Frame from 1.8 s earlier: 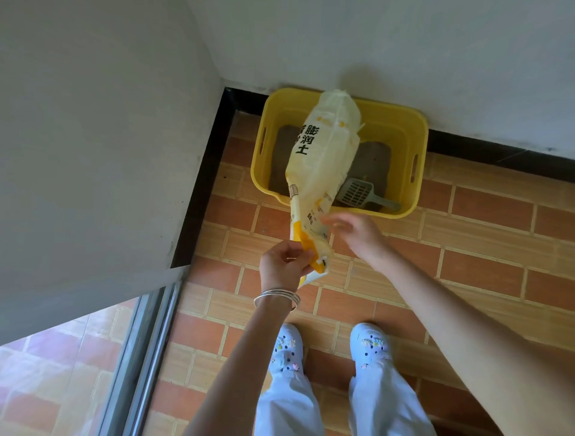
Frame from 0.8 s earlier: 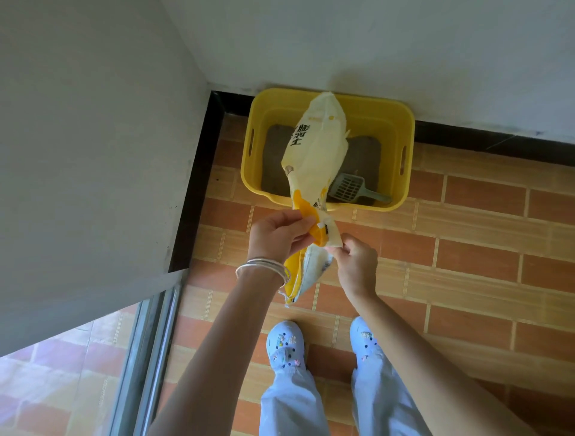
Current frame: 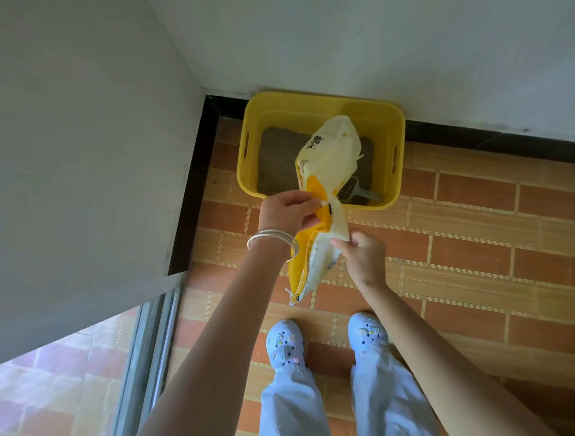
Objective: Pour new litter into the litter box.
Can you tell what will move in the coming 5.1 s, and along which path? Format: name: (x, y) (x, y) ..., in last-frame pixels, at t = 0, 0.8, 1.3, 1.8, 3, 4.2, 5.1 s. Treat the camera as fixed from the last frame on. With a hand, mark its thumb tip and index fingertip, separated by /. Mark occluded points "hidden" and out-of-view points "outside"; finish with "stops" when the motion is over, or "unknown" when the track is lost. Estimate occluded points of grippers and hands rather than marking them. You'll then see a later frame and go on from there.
pale yellow cat litter bag: (322, 189) (317, 219) (311, 224) (316, 232) (327, 279) (320, 243) (311, 243)
left hand: (317, 204)/(315, 199) (333, 307)/(329, 300) (299, 246)/(295, 232) (313, 184)/(298, 175) (319, 227)/(317, 212) (323, 223)/(319, 210) (310, 232)/(301, 226)
right hand: (332, 238)/(345, 252) (325, 220)/(325, 220) (312, 210)/(329, 200) (322, 180)/(324, 180) (333, 240)/(332, 231) (337, 204)/(329, 189) (325, 221)/(329, 236)

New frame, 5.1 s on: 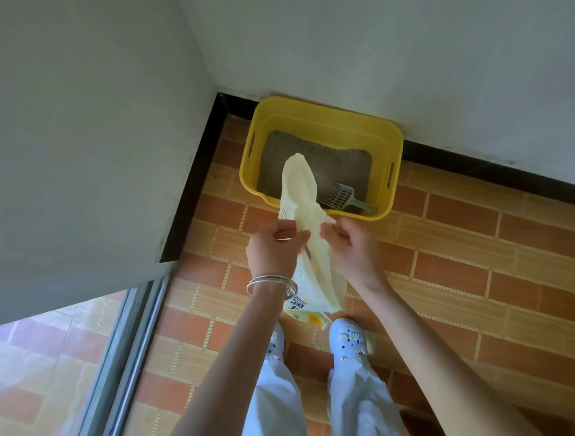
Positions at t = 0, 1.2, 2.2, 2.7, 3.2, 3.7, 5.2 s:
pale yellow cat litter bag: (307, 243) (317, 269) hidden hidden hidden hidden hidden
left hand: (307, 232)/(300, 225) (277, 295)/(275, 271) unknown
right hand: (323, 224)/(325, 238) (336, 271)/(340, 267) unknown

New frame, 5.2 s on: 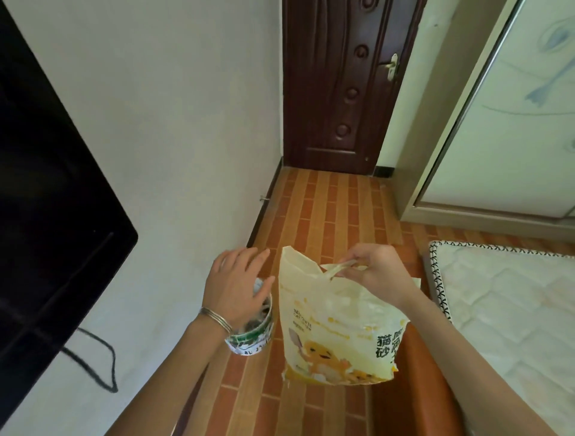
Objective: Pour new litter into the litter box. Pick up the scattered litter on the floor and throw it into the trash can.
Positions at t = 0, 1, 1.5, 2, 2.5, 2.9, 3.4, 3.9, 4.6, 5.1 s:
pale yellow cat litter bag: (340, 325) (355, 171) (334, 139) (311, 127) (302, 127) (293, 149) (285, 185) (276, 176) (282, 179) (282, 179)
left hand: (270, 275)/(262, 260) (315, 144)/(305, 147) (302, 118)/(294, 121) (283, 110)/(276, 117) (282, 112)/(276, 122) (286, 137)/(278, 140) (284, 177)/(278, 181) (276, 175)/(267, 173) (283, 90)/(271, 87) (304, 104)/(291, 103)
right hand: (337, 273)/(338, 266) (349, 140)/(347, 138) (331, 112)/(329, 110) (309, 105)/(307, 104) (298, 107)/(295, 108) (291, 135)/(291, 135) (283, 173)/(283, 173) (275, 162)/(270, 157) (282, 86)/(274, 78) (299, 101)/(288, 93)

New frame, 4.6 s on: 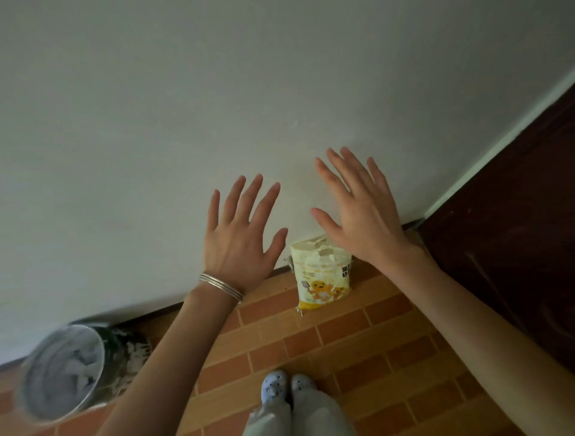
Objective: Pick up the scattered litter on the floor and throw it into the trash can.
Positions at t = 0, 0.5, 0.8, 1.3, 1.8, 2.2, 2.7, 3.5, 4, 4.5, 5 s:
left hand: (284, 225)/(272, 184) (183, 383)/(153, 331) outside outside unknown
right hand: (311, 204)/(320, 158) (220, 337)/(207, 280) (124, 434)/(96, 379) outside unknown

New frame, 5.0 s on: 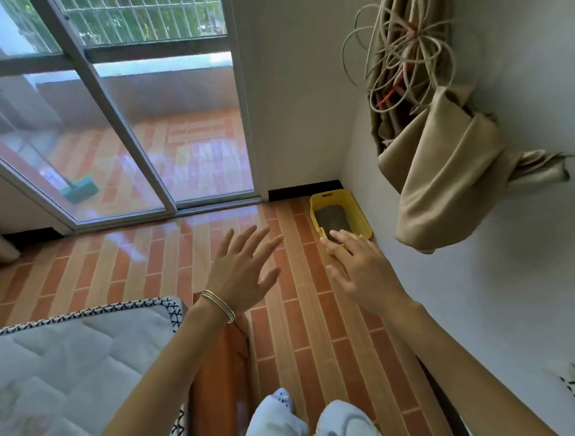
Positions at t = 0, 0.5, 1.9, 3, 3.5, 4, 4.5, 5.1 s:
left hand: (280, 267)/(277, 243) (270, 204)/(268, 190) (258, 117)/(263, 115) (284, 179)/(288, 175) (286, 195)/(289, 191) (286, 207)/(289, 203) (285, 207)/(287, 205) (280, 207)/(286, 209)
right hand: (328, 264)/(323, 239) (314, 198)/(310, 181) (294, 116)/(296, 108) (300, 181)/(301, 175) (298, 199)/(299, 192) (298, 210)/(299, 204) (298, 219)/(298, 214) (295, 220)/(295, 219)

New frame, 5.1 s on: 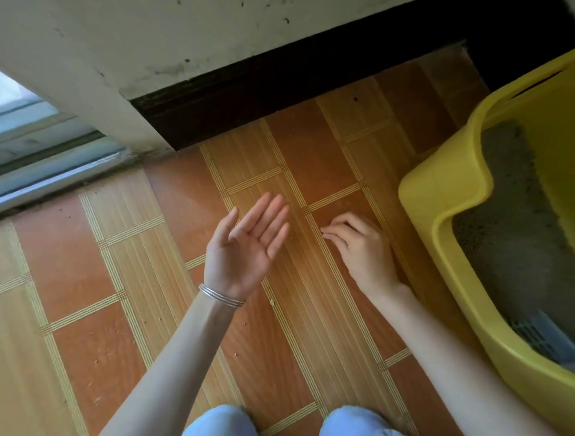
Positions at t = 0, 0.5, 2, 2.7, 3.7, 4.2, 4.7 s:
small gray litter granules: (322, 235) (325, 235) (272, 245) (280, 249) (268, 246) (277, 251) (298, 261)
left hand: (247, 206)/(276, 196) (265, 218)/(294, 208) (258, 217)/(293, 209) (265, 223)/(298, 215) (256, 219)/(287, 210) (266, 222)/(298, 214) (288, 229)/(321, 226)
right hand: (326, 237)/(324, 231) (330, 233)/(327, 233) (339, 241)/(339, 220) (332, 231)/(334, 234) (339, 247)/(343, 230) (336, 231)/(339, 235) (321, 238)/(317, 234)

